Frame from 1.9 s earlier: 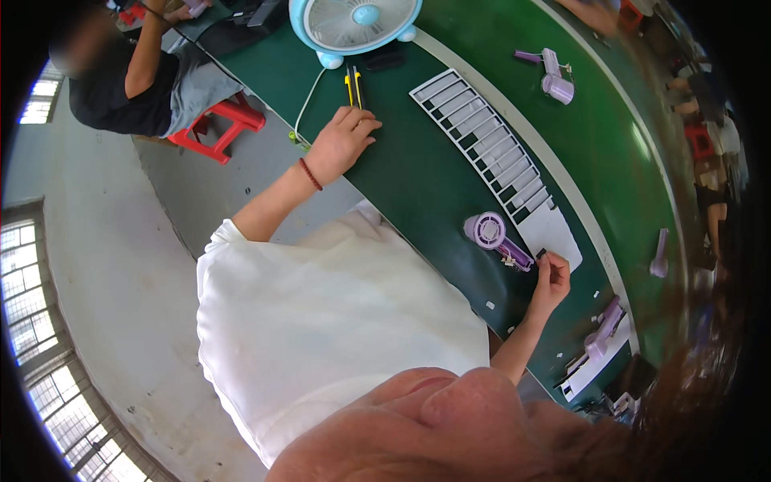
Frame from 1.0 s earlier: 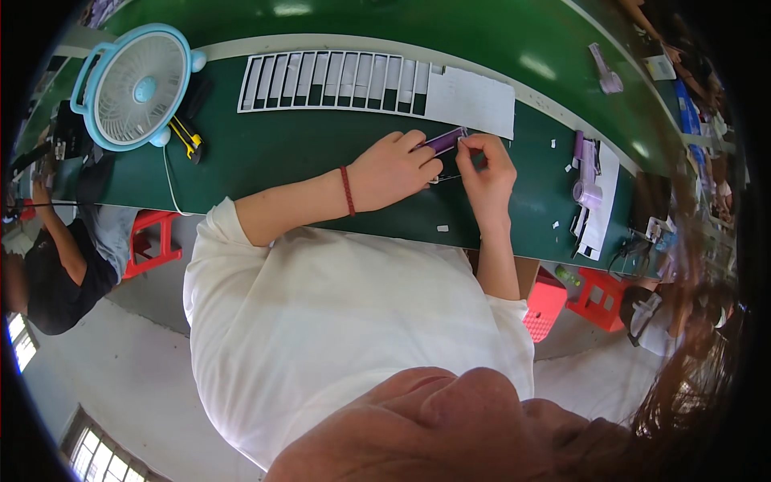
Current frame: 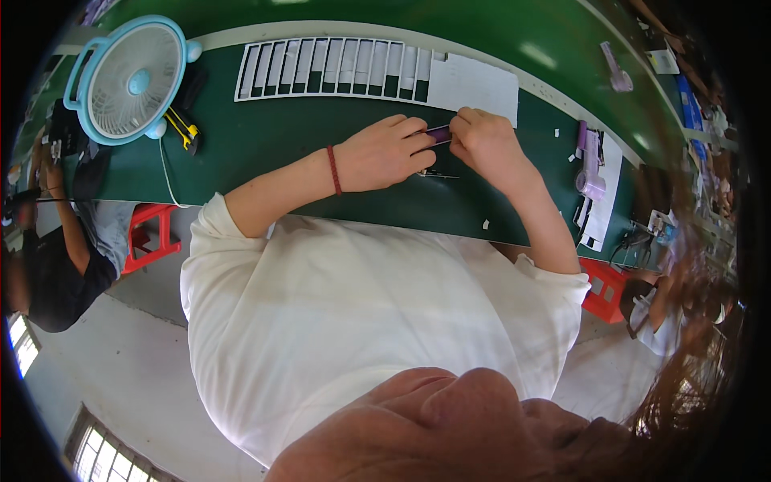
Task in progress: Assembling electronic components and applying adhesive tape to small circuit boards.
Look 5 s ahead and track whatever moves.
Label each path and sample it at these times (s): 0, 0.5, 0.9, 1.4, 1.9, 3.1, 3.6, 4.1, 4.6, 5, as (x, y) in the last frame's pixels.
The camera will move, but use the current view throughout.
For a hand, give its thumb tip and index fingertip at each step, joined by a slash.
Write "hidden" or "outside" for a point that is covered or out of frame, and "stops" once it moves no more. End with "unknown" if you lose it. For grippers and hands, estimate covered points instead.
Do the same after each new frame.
purple handheld fan assembly: (431, 136) (422, 142) (418, 138) (417, 143) (415, 143) (421, 142) (419, 147) (428, 152) outside outside
left hand: (412, 164)/(421, 159) (403, 160)/(411, 144) (404, 155)/(413, 137) (402, 153)/(408, 147) (404, 155)/(415, 138) (396, 155)/(400, 150) (403, 155)/(421, 138) (419, 179)/(438, 131) (397, 135)/(403, 95) (410, 135)/(420, 99)
right hand: (458, 141)/(460, 135) (497, 163)/(488, 137) (433, 170)/(435, 144) (457, 168)/(452, 144) (443, 168)/(440, 146) (448, 167)/(447, 146) (435, 164)/(429, 142) (412, 181)/(432, 138) (543, 52)/(547, 26) (548, 24)/(546, 1)

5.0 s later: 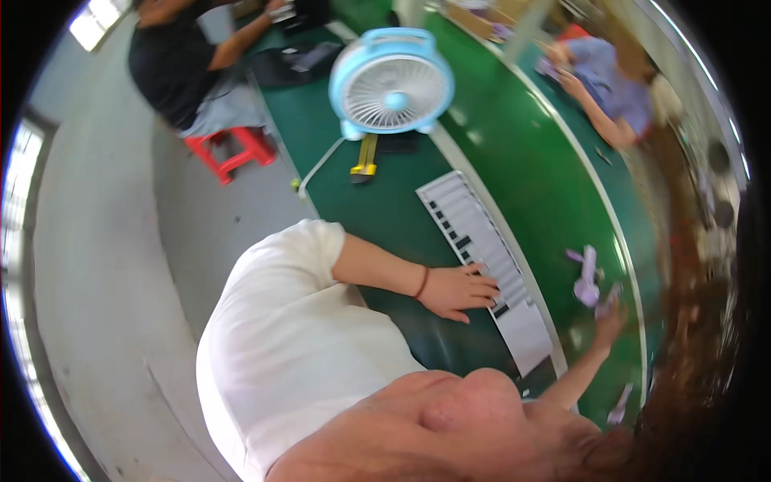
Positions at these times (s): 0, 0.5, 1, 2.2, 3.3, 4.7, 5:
purple handheld fan assembly: (610, 301) (609, 353) stops
purple handheld fan assembly: (587, 280) (583, 288) hidden (427, 350) (450, 345) (438, 328) (438, 328)
left hand: (463, 321)/(490, 304) (471, 312)/(495, 292) (469, 334)/(508, 306) (424, 340)/(448, 335) (440, 340)/(441, 338) (477, 291)/(488, 290) (458, 309)/(466, 308)
right hand: (601, 304)/(613, 287) (575, 302)/(592, 282) (496, 382)/(527, 375) (459, 372)/(467, 353) (456, 343)/(464, 330) (526, 297)/(527, 288) (508, 299)/(508, 298)

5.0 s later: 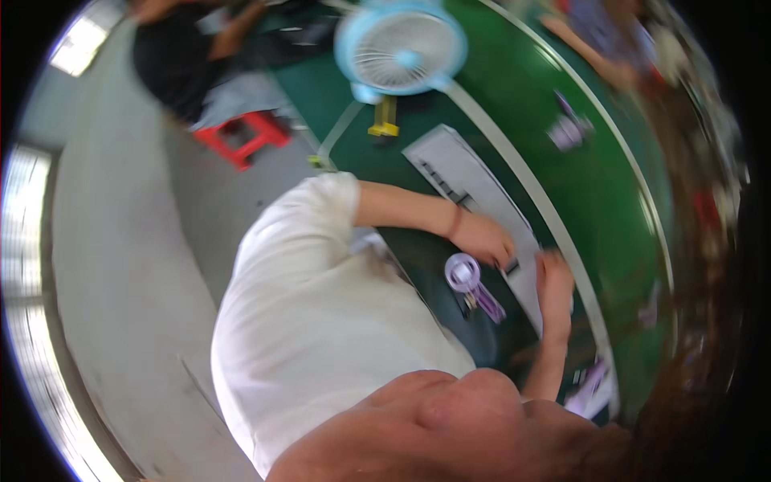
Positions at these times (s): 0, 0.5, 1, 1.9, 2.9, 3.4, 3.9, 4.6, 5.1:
purple handheld fan assembly: (473, 286) (473, 286) (473, 286) (480, 284) (492, 284) (491, 286) (493, 284) (491, 295) (488, 299)
adhesive tape strip: hidden (534, 255) (541, 252) (490, 284) hidden hidden hidden hidden hidden
left hand: (491, 269)/(499, 268) (507, 270)/(522, 268) (505, 262)/(524, 258) (453, 295)/(465, 296) (469, 296)/(477, 291) (470, 298)/(476, 293) (469, 298)/(477, 293) (467, 304)/(475, 296) (470, 301)/(479, 291)
right hand: (541, 259)/(540, 259) (535, 260)/(540, 258) (558, 254)/(555, 254) (494, 297)/(500, 293) (508, 291)/(508, 293) (506, 294)/(509, 295) (509, 293)/(513, 291) (520, 345)/(534, 336) (485, 317)/(497, 300)

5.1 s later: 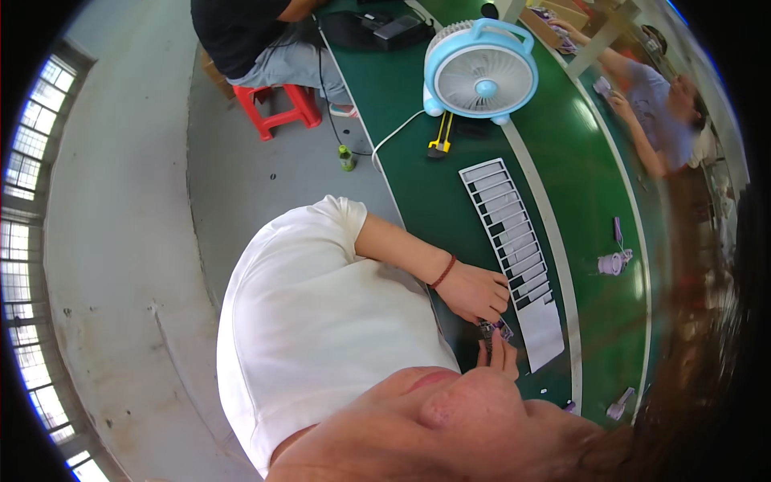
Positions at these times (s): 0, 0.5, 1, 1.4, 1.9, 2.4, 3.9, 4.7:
purple handheld fan assembly: (496, 325) (495, 322) (499, 321) (496, 327) (515, 316) (517, 316) hidden (630, 351)
purple handheld fan assembly: (614, 261) (614, 261) (614, 261) (614, 261) (614, 261) (614, 261) (614, 261) (555, 371)
left hand: (475, 324)/(486, 317) (480, 312)/(481, 307) (482, 311)/(484, 306) (480, 314)/(482, 309) (474, 305)/(487, 304) (470, 308)/(488, 314) (490, 307)/(510, 298) (498, 314)/(524, 296)
right hand: (484, 342)/(501, 328) (493, 340)/(507, 325) (501, 333)/(513, 320) (498, 340)/(511, 327) (489, 334)/(503, 319) (481, 330)/(503, 315) (617, 328)/(627, 309) (550, 364)/(572, 368)

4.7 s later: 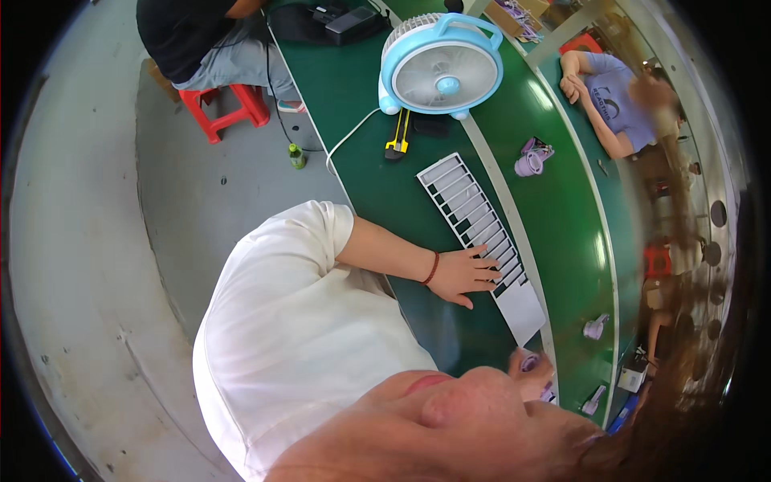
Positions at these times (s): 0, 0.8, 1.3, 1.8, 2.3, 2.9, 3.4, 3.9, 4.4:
purple handheld fan assembly: (532, 366) (461, 321) (448, 315) (468, 321) (466, 315) (465, 313) (457, 305) stops
left hand: (467, 308)/(491, 288) (436, 311)/(473, 303) (424, 301)/(455, 295) (439, 309)/(452, 306) (443, 311)/(449, 309) (440, 311)/(446, 308) (477, 288)/(486, 285) (479, 293)/(499, 294) (480, 293)/(501, 294)
right hand: (523, 350)/(545, 351) (482, 331)/(491, 321) (466, 336)/(479, 332) (458, 331)/(467, 312) (465, 318)/(474, 306) (460, 326)/(469, 319) (516, 310)/(518, 305) (519, 283)/(520, 282) (517, 283)/(523, 283)

